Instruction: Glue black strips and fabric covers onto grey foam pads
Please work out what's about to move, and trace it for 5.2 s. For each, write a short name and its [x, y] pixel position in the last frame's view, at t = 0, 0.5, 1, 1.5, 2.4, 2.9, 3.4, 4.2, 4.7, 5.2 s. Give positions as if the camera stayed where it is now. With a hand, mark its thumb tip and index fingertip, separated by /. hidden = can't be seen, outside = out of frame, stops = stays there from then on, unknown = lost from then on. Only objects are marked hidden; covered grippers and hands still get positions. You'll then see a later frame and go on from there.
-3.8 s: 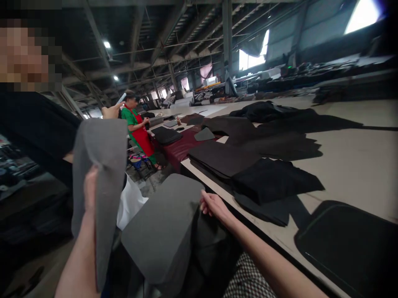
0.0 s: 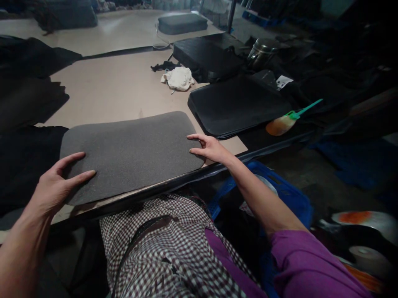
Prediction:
grey foam pad: [132, 156] [141, 151] [141, 157] stops
glue bottle with green nozzle: [282, 124] [282, 124] [282, 124] [282, 124] [282, 124] [282, 124] [282, 124] [285, 122] [262, 109] [131, 141]
left hand: [97, 170]/[85, 155] [98, 172]/[87, 155] [96, 175]/[90, 156] [99, 176]/[92, 159] [137, 166]/[135, 147] [137, 166]/[135, 148] [136, 165]/[134, 148] [135, 168]/[133, 150] [138, 167]/[135, 150] [143, 175]/[137, 153]
right hand: [191, 151]/[187, 138] [190, 153]/[186, 140] [188, 157]/[180, 154] [188, 156]/[181, 155] [190, 151]/[182, 151] [149, 144]/[149, 130] [176, 129]/[177, 123] [272, 123]/[295, 121] [263, 116]/[269, 94] [123, 139]/[125, 134]

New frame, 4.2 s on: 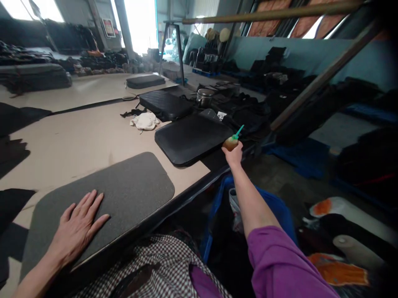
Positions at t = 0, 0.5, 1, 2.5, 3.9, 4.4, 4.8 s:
glue bottle with green nozzle: [231, 143] [204, 141] [86, 194] [52, 198] [143, 149] [166, 146] [146, 171]
left hand: [104, 217]/[103, 196] [107, 214]/[104, 195] [111, 223]/[105, 199] [104, 217]/[95, 198] [106, 214]/[96, 197] unknown
right hand: [222, 147]/[236, 142] [203, 148]/[204, 131] [84, 190]/[88, 184] [50, 205]/[50, 186] [139, 155]/[141, 142] [160, 150]/[164, 138] [141, 174]/[145, 161]

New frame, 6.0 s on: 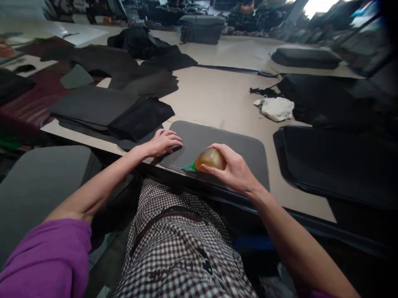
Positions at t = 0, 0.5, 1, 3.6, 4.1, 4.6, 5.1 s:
glue bottle with green nozzle: [209, 161] [279, 186] [331, 206] hidden hidden hidden [395, 218]
black fabric strip: hidden hidden hidden hidden [157, 117] [148, 97] [251, 200]
left hand: [172, 151]/[181, 147] [173, 149]/[179, 148] [178, 146]/[179, 148] [144, 129]/[148, 123] [152, 124]/[149, 127] [140, 71]/[138, 73] [240, 172]/[230, 176]
right hand: [203, 166]/[207, 151] [287, 191]/[287, 173] [352, 212]/[359, 199] unknown

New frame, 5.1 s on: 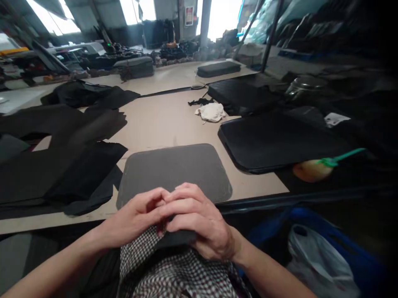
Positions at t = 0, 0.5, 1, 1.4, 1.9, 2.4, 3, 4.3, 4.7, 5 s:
black fabric strip: [175, 238] [199, 191] [197, 173] [195, 172] [196, 172] [196, 172] [192, 172] stops
black fabric strip: hidden hidden hidden hidden hidden hidden hidden [135, 222] [154, 217] [147, 202]
left hand: [170, 204]/[169, 208] [193, 169]/[188, 176] [189, 146]/[187, 147] [188, 147]/[186, 147] [191, 152]/[188, 152] [193, 157]/[189, 152] [163, 157]/[165, 147] [126, 196]/[128, 199] [136, 193]/[144, 196] [141, 175]/[142, 180]
right hand: [178, 229]/[165, 228] [200, 187]/[195, 182] [206, 183]/[204, 179] [204, 183]/[202, 181] [202, 188]/[204, 185] [201, 193]/[202, 191] [198, 193]/[198, 189] [149, 214]/[133, 192] [144, 198]/[142, 202] [144, 193]/[145, 191]

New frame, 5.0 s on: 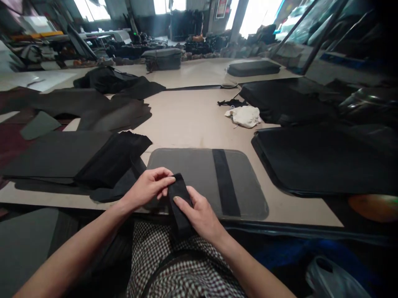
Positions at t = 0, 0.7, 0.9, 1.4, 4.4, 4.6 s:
black fabric strip: [180, 209] [175, 181] [175, 181] [175, 177] [170, 179] [170, 179]
left hand: [176, 178]/[173, 182] [175, 149]/[173, 151] [176, 149]/[173, 151] [176, 149]/[175, 152] [120, 145]/[117, 148] unknown
right hand: [178, 198]/[175, 194] [180, 190]/[178, 186] [179, 189]/[178, 186] [176, 193]/[177, 189] [338, 231]/[330, 220] [373, 223]/outside

